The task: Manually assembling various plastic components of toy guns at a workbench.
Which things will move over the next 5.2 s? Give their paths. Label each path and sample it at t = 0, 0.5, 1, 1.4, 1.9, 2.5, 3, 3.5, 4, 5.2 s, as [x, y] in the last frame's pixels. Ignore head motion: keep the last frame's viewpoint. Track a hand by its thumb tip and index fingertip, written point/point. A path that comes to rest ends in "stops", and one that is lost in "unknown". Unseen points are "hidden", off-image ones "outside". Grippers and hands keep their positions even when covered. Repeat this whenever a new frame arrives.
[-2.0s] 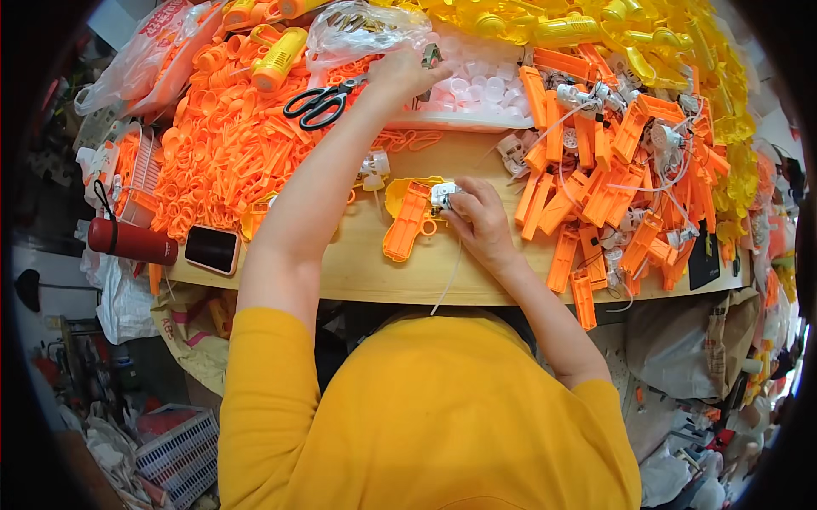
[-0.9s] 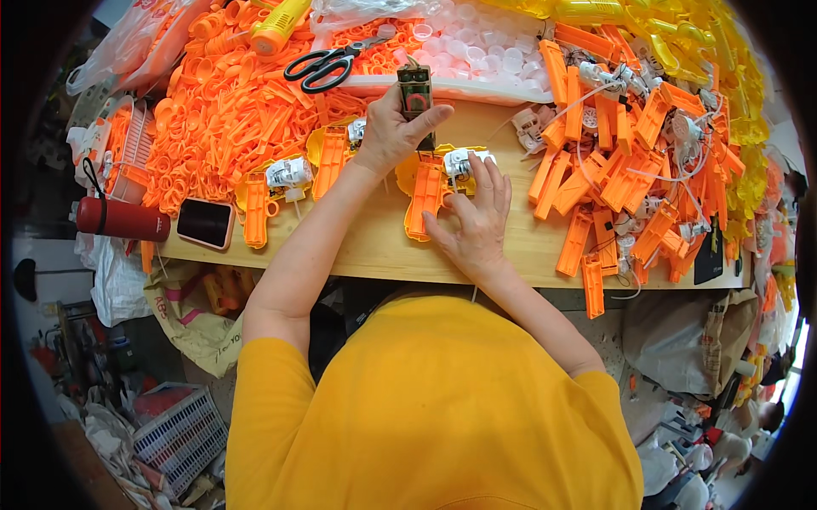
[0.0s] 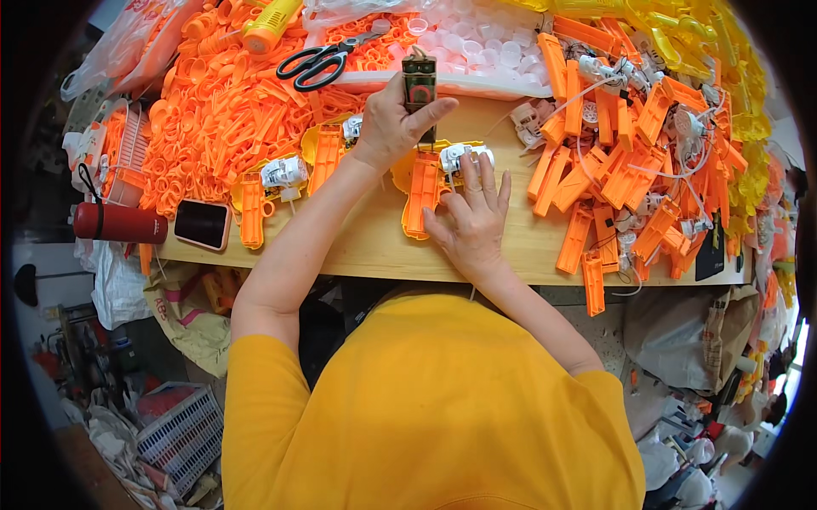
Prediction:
dark green battery tester: [420, 89] [457, 17] [472, 42] stops
black-handled scissors: [328, 60] [328, 60] [340, 53] [315, 84] [375, 281] [406, 289] [339, 107] [332, 85] [327, 66] [327, 66]
yellow and orange toy gun body with white motor: [430, 176] [431, 176] [430, 172] [429, 153] stops
small translucent white cap: hidden hidden hidden hidden hidden hidden hidden hidden [500, 170] [483, 193]
left hand: [453, 105]/[420, 98] [479, 22]/[457, 28] [323, 63]/[318, 48] [310, 90]/[300, 71] [372, 316]/[380, 265] [400, 308]/[398, 296] [341, 124]/[329, 100] [350, 63]/[356, 49] [461, 211]/[461, 205] [467, 193]/[469, 188]
right hand: [432, 209]/[449, 204] [433, 211]/[451, 207] [429, 207]/[449, 204] [425, 178]/[448, 175] [461, 247]/[471, 251] [461, 253]/[469, 256] [494, 107]/[496, 96] [515, 61]/[520, 58] [506, 177]/[505, 173] [495, 198]/[488, 183]

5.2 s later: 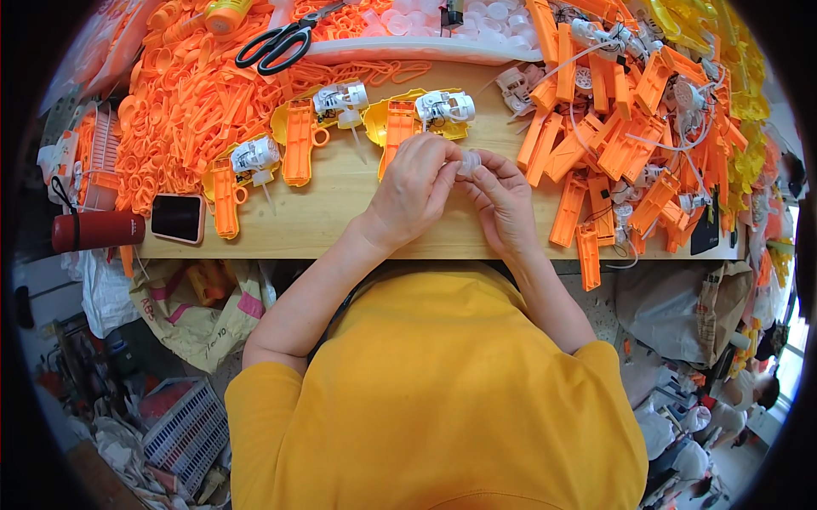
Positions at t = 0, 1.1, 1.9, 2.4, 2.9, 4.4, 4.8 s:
yellow and orange toy gun body with white motor: [408, 119] [408, 119] [408, 119] [420, 114] [410, 117] [423, 134] [422, 132]
small translucent white cap: [468, 163] hidden hidden [445, 140] [419, 142] [457, 146] hidden
left hand: [451, 163]/[453, 157] [446, 175]/[454, 151] [448, 171]/[454, 154] [442, 148]/[454, 121] [418, 150]/[429, 122] [449, 145]/[460, 135] [447, 145]/[458, 139]
right hand: [481, 168]/[474, 151] [452, 168]/[454, 160] [455, 165]/[453, 160] [495, 166]/[499, 168] [471, 127]/[434, 92] [471, 144]/[442, 115] [472, 141]/[444, 115]

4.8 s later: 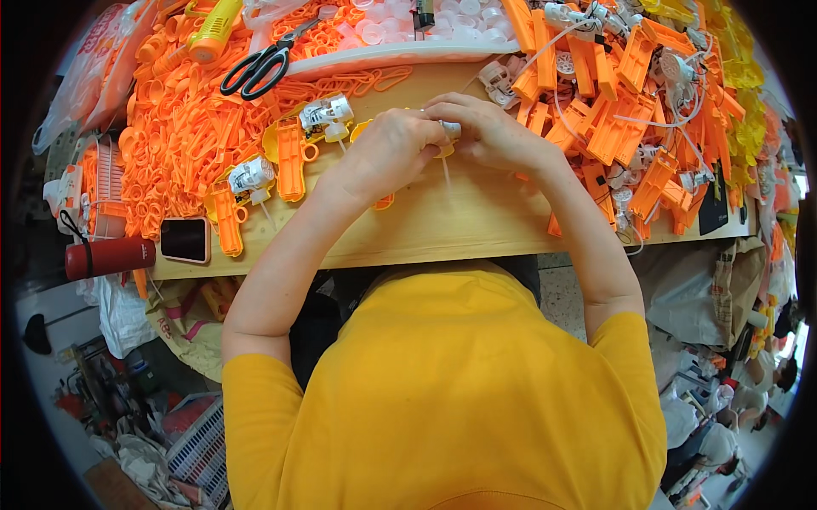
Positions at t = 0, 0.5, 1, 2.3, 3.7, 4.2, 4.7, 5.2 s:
yellow and orange toy gun body with white motor: [411, 138] [402, 148] [405, 143] [396, 144] [397, 158] [423, 162] [426, 172] [452, 144]
yellow gun shell half: hidden hidden hidden [408, 80] [416, 135] [446, 152] [434, 189] [463, 132]
left hand: [434, 149]/[444, 142] [437, 182]/[444, 175] [442, 174]/[453, 163] [404, 101]/[385, 55] [413, 160]/[405, 113] [430, 183]/[440, 137] [363, 138]/[397, 139] [373, 174]/[402, 123]
right hand: [460, 142]/[428, 119] [461, 167]/[433, 142] outside [403, 135]/[396, 144] [479, 147]/[470, 142] [452, 154]/[466, 127] [448, 206]/[483, 150] [522, 131]/[502, 121]

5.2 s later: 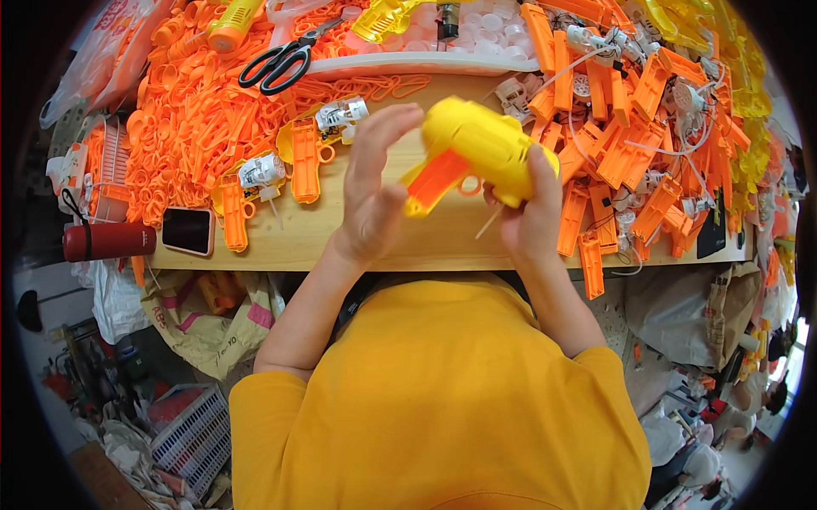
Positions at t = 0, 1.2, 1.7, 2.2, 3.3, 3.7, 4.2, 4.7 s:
yellow and orange toy gun body with white motor: [468, 156] [472, 198] [490, 208] [481, 206] [464, 193] [459, 192] stops
yellow gun shell half: [480, 144] [477, 212] [491, 224] [481, 223] [472, 188] [467, 188] stops
orange nozzle ring: hidden hidden hidden hidden hidden [197, 30] [215, 89] [211, 104]
left hand: [399, 179]/[426, 132] [420, 145]/[417, 135] [434, 213]/[438, 187] [456, 217]/[457, 182] [225, 27]/[224, 13] [203, 36]/[196, 37] [202, 86]/[200, 90] [220, 121]/[221, 85]
right hand: [538, 149]/[518, 137] [472, 221]/[477, 162] [466, 236]/[495, 171] [455, 244]/[472, 183] [461, 186]/[465, 153] [460, 181]/[460, 151] [453, 174]/[456, 145] [451, 176]/[455, 146]

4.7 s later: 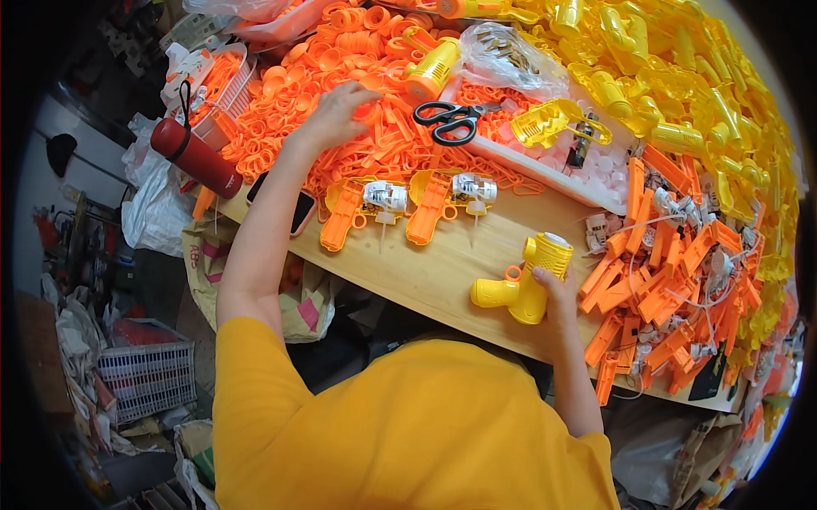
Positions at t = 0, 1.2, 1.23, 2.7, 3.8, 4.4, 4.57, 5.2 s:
yellow and orange toy gun body with white motor: [529, 283] [492, 322] [491, 323] [476, 335] [487, 256] [476, 252] [474, 259] [454, 266]
yellow gun shell half: [535, 282] [493, 316] [493, 317] [477, 340] [490, 269] [476, 265] [476, 268] [460, 282]
orange nozzle ring: [364, 110] [476, 290] [476, 290] [471, 312] hidden hidden hidden hidden
orange dome cap: hidden hidden hidden hidden hidden [465, 203] [471, 245] [469, 253]
left hand: [364, 129]/[379, 100] [499, 271]/[512, 274] [499, 273]/[513, 275] [487, 316]/[516, 291] [371, 91]/[373, 82] [480, 150]/[475, 158] [513, 200]/[492, 211] [495, 233]/[481, 239]
right hand: [533, 270]/[540, 248] [475, 324]/[478, 293] [475, 325]/[478, 294] [458, 355]/[469, 309] [471, 283]/[501, 230] [454, 264]/[482, 227] [447, 265]/[472, 227] [430, 285]/[456, 249]

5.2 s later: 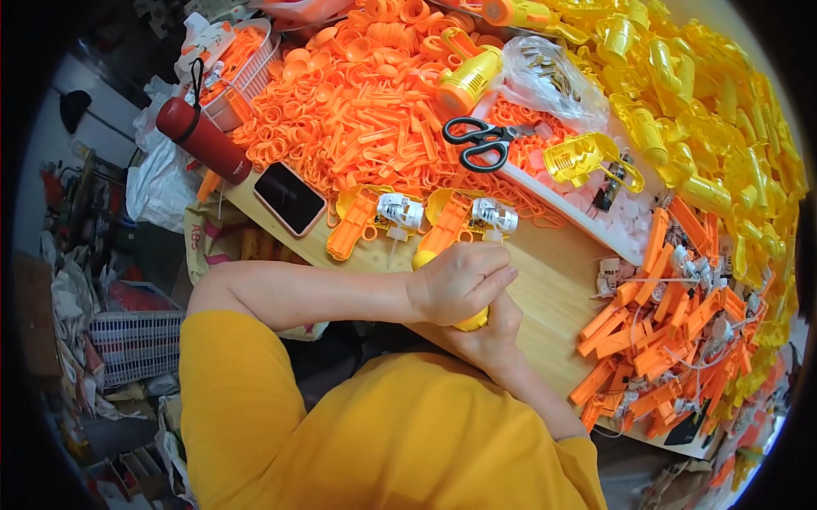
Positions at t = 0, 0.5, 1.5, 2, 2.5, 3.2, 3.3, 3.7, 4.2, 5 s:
yellow and orange toy gun body with white motor: [462, 301] [469, 293] [490, 301] [490, 308] [483, 326] [489, 308] [491, 306] [491, 294] [499, 290] [455, 315]
yellow gun shell half: [466, 317] [473, 314] [491, 315] [491, 325] [485, 344] [492, 319] [493, 317] [494, 303] [507, 294] [460, 319]
orange nozzle ring: hidden hidden [474, 351] [473, 358] [472, 381] [472, 357] [474, 354] [476, 344] [518, 339] [482, 358]
orange dome cap: [480, 288] [477, 293] [515, 272] [516, 276] [500, 289] [514, 275] [517, 270] [515, 255] hidden hidden
small orange retaining ring: hidden hidden [443, 225] [449, 255] [441, 288] [456, 253] [459, 248] [452, 238] [442, 246] [398, 298]
narrow orange clip: hidden hidden hidden hidden hidden hidden hidden [392, 114] [453, 148] [489, 295]
left hand: [510, 276]/[494, 278] [362, 87]/[363, 75] [454, 226]/[467, 226] [471, 225]/[474, 247] [466, 251]/[464, 279] [411, 129]/[393, 125] [409, 123]/[392, 121] [396, 116]/[391, 114] [451, 154]/[450, 156] [477, 296]/[478, 287]
right hand: [434, 314]/[466, 282] [449, 306]/[480, 273] [490, 290]/[499, 267] [495, 294]/[495, 276] [491, 308]/[481, 289] [520, 282]/[494, 275] [527, 281]/[497, 271] [527, 285]/[491, 274] [526, 274]/[490, 267] [510, 273]/[446, 291]

